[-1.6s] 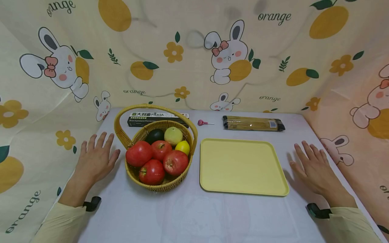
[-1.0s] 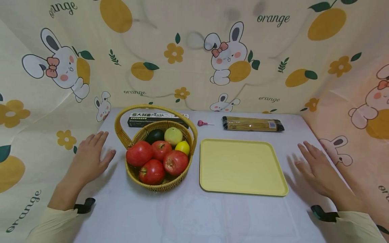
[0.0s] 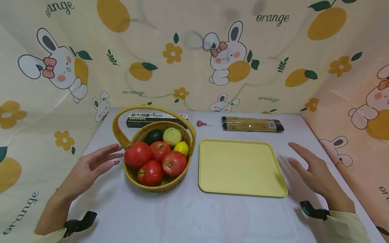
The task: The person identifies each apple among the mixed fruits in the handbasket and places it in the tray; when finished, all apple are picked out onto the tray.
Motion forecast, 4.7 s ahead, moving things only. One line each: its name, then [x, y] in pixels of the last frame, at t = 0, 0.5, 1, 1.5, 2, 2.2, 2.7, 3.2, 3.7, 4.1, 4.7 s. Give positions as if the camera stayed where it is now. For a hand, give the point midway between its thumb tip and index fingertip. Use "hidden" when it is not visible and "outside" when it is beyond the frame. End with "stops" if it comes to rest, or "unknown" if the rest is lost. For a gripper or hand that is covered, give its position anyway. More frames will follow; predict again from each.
red apple: [137, 155] [137, 155] [137, 155] [140, 153] [140, 152] [141, 152] [161, 154] [217, 167] [242, 162] [262, 159] [263, 155]
left hand: [122, 152] [135, 148] [140, 147] [145, 146] [148, 148] [148, 147] [168, 152] [225, 165] [252, 161] [270, 156] [270, 153]
right hand: [291, 150] [281, 148] [275, 152] stops

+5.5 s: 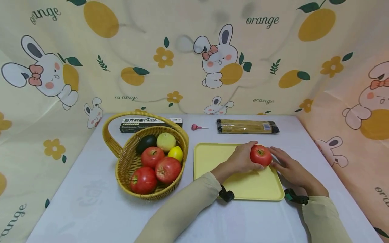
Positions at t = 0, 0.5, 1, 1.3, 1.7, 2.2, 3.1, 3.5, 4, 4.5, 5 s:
red apple with pale patch: [168, 169] [168, 169] [168, 169] [168, 169] [168, 169] [168, 169] [164, 170] [166, 168] [191, 175] [218, 178] [235, 174]
left hand: [264, 154] [260, 159] [224, 174] [191, 176] [161, 166] [169, 170] [172, 169] [173, 165] [197, 172] [224, 175] [243, 172]

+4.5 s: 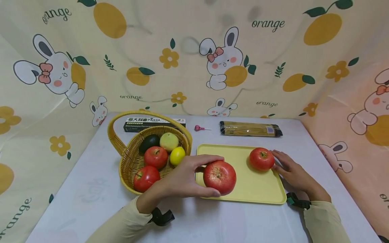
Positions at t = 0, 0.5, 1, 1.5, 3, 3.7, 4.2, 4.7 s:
red apple with pale patch: [219, 178] [237, 175] [236, 164] [234, 159] [236, 156] stops
left hand: [226, 176] [244, 174] [243, 161] [241, 156] [208, 175] [144, 172] [161, 176] [161, 177]

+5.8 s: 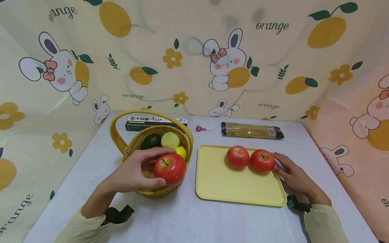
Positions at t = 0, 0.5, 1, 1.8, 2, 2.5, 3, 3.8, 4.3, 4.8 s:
red apple: [170, 169] [211, 177] [250, 186] [269, 191] stops
left hand: [175, 167] [217, 175] [256, 184] [278, 190] [279, 188] [267, 185] [214, 179] [153, 151] [161, 153] [167, 157]

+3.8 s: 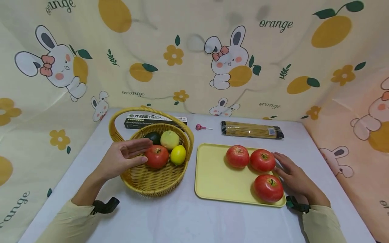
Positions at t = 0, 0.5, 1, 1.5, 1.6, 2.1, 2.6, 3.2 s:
red apple: [157, 157] [157, 157] [158, 157] [158, 156] [158, 154] [169, 157] [202, 172] [233, 181]
left hand: [152, 150] [160, 152] [166, 156] [165, 153] [165, 152] [175, 157] [209, 171] [240, 179]

